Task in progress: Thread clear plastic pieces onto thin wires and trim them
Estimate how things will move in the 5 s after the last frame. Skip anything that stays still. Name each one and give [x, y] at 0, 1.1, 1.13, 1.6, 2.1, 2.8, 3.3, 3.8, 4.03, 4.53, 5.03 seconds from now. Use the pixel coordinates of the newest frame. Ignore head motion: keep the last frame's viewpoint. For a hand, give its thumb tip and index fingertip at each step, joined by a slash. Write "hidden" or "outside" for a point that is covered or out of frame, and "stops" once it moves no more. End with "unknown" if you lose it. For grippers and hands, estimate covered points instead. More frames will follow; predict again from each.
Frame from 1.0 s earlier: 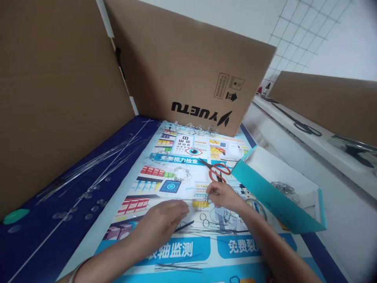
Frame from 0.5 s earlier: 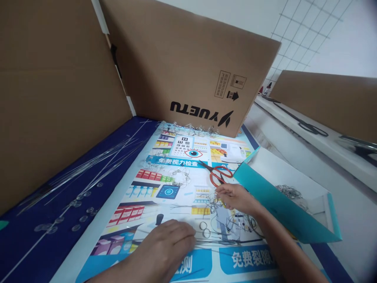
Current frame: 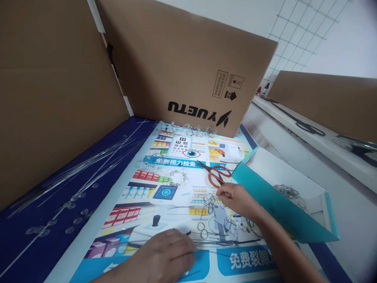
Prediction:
small wire ring: hidden hidden hidden [207, 206] [210, 205] [216, 203] [214, 200] [213, 202] [214, 204] [210, 223] [207, 221]
left hand: [191, 263]/[201, 262] [187, 269]/[199, 270] [187, 268]/[199, 271] [187, 270]/[196, 272] [188, 266]/[196, 269] [186, 266]/[196, 269] [187, 264]/[199, 267] [185, 260]/[198, 259] [185, 255]/[199, 252] [209, 234]/[211, 231] [209, 220]/[204, 225]
right hand: [221, 196]/[218, 198] [271, 178]/[269, 178] [267, 177]/[265, 178] [215, 210]/[214, 213] [218, 208]/[216, 210] [222, 203]/[222, 204] [220, 203]/[220, 203] [217, 202]/[219, 204] [217, 203]/[218, 205] [213, 225]/[212, 223] [214, 217]/[211, 215]

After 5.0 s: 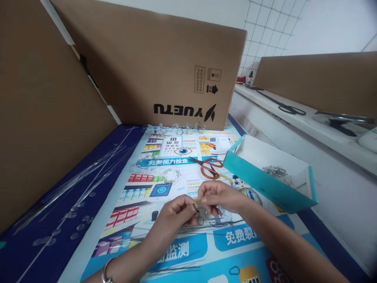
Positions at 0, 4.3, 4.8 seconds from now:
right hand: [202, 201]/[201, 201] [214, 190]/[214, 192] [214, 196]/[212, 192]

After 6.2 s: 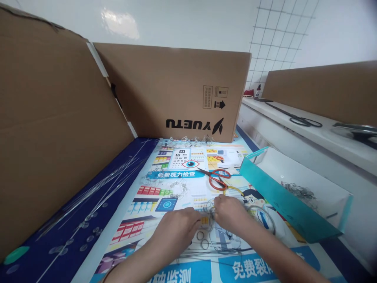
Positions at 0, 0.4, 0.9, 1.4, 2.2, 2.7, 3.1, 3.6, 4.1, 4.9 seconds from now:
thin metal wire piece: [212, 212] [209, 210] [210, 212] [210, 213] [205, 208] [207, 211] [206, 213] [205, 218] [205, 218] [192, 246]
left hand: [197, 222]/[201, 226] [206, 215]/[205, 211] [211, 213]/[206, 213] [211, 211]/[207, 210] [205, 206]/[201, 206] [208, 209]/[205, 211] [206, 208]/[203, 212] [207, 210]/[203, 215] [207, 214]/[205, 218] [184, 256]/[192, 262]
right hand: [219, 211]/[218, 207] [217, 209]/[216, 209] [214, 211]/[215, 214] [215, 214]/[213, 216] [221, 202]/[214, 201] [212, 211]/[205, 208] [210, 214]/[208, 217] [209, 214]/[211, 220] [207, 217]/[212, 222] [203, 259]/[197, 258]

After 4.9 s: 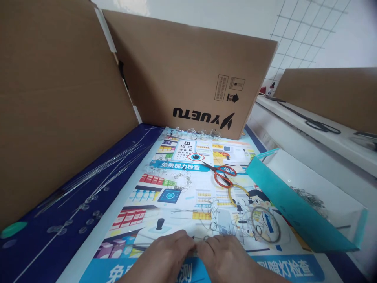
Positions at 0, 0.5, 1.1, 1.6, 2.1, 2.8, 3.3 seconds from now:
thin metal wire piece: [196, 242] [198, 234] [197, 234] [198, 237] [199, 228] [199, 234] [194, 229]
left hand: [188, 253]/[195, 259] [189, 237]/[194, 233] [179, 239]/[185, 245] [187, 236]/[183, 248] [192, 233]/[185, 248] [189, 233]/[181, 246] [187, 234]/[183, 245]
right hand: [206, 257]/[201, 255] [206, 237]/[203, 240] [208, 240]/[203, 245] [206, 241]/[200, 234] [211, 228]/[206, 228] [209, 229]/[210, 242] [204, 231]/[197, 231]

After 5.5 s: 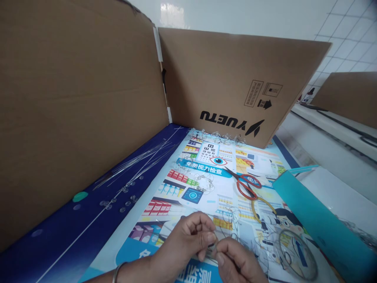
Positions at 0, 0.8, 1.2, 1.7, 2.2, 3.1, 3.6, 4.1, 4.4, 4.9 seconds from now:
thin metal wire piece: [214, 247] [216, 240] [217, 244] [215, 241] [214, 241] [222, 249] [218, 254] [212, 221] [208, 213] [208, 211]
left hand: [217, 235]/[214, 235] [214, 233]/[213, 239] [213, 233]/[212, 242] [210, 231]/[208, 239] [210, 231]/[208, 238] [214, 249]/[224, 247] [214, 259]/[218, 263] [209, 227]/[205, 237] [208, 219]/[205, 224] [207, 219]/[204, 226]

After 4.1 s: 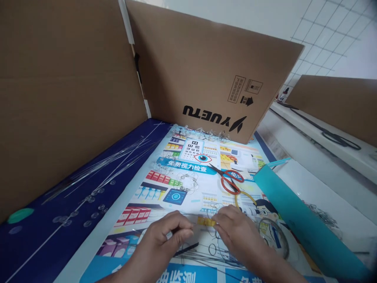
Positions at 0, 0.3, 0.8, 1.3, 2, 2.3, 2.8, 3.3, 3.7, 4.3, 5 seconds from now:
thin metal wire piece: [195, 222] [190, 214] [191, 212] [191, 213] [191, 213] [191, 213] [191, 214] [191, 214] [191, 214] [187, 212] [187, 211]
thin metal wire piece: hidden hidden hidden hidden hidden hidden hidden [232, 212] [227, 204] [193, 220] [195, 218]
left hand: [191, 229]/[187, 240] [190, 221]/[187, 227] [190, 221]/[187, 228] [190, 221]/[188, 228] [190, 222]/[188, 228] [190, 222]/[187, 227] [191, 223]/[189, 228] [192, 223]/[189, 227] [192, 222]/[189, 227] [188, 220]/[185, 234] [188, 218]/[183, 231]
right hand: [219, 223]/[214, 223] [222, 222]/[219, 223] [233, 213]/[234, 220] [228, 211]/[227, 217] [234, 216]/[232, 219] [234, 211]/[236, 217] [232, 216]/[232, 221] [239, 212]/[237, 215] [235, 206]/[227, 205] [197, 224]/[197, 226] [204, 219]/[198, 221]

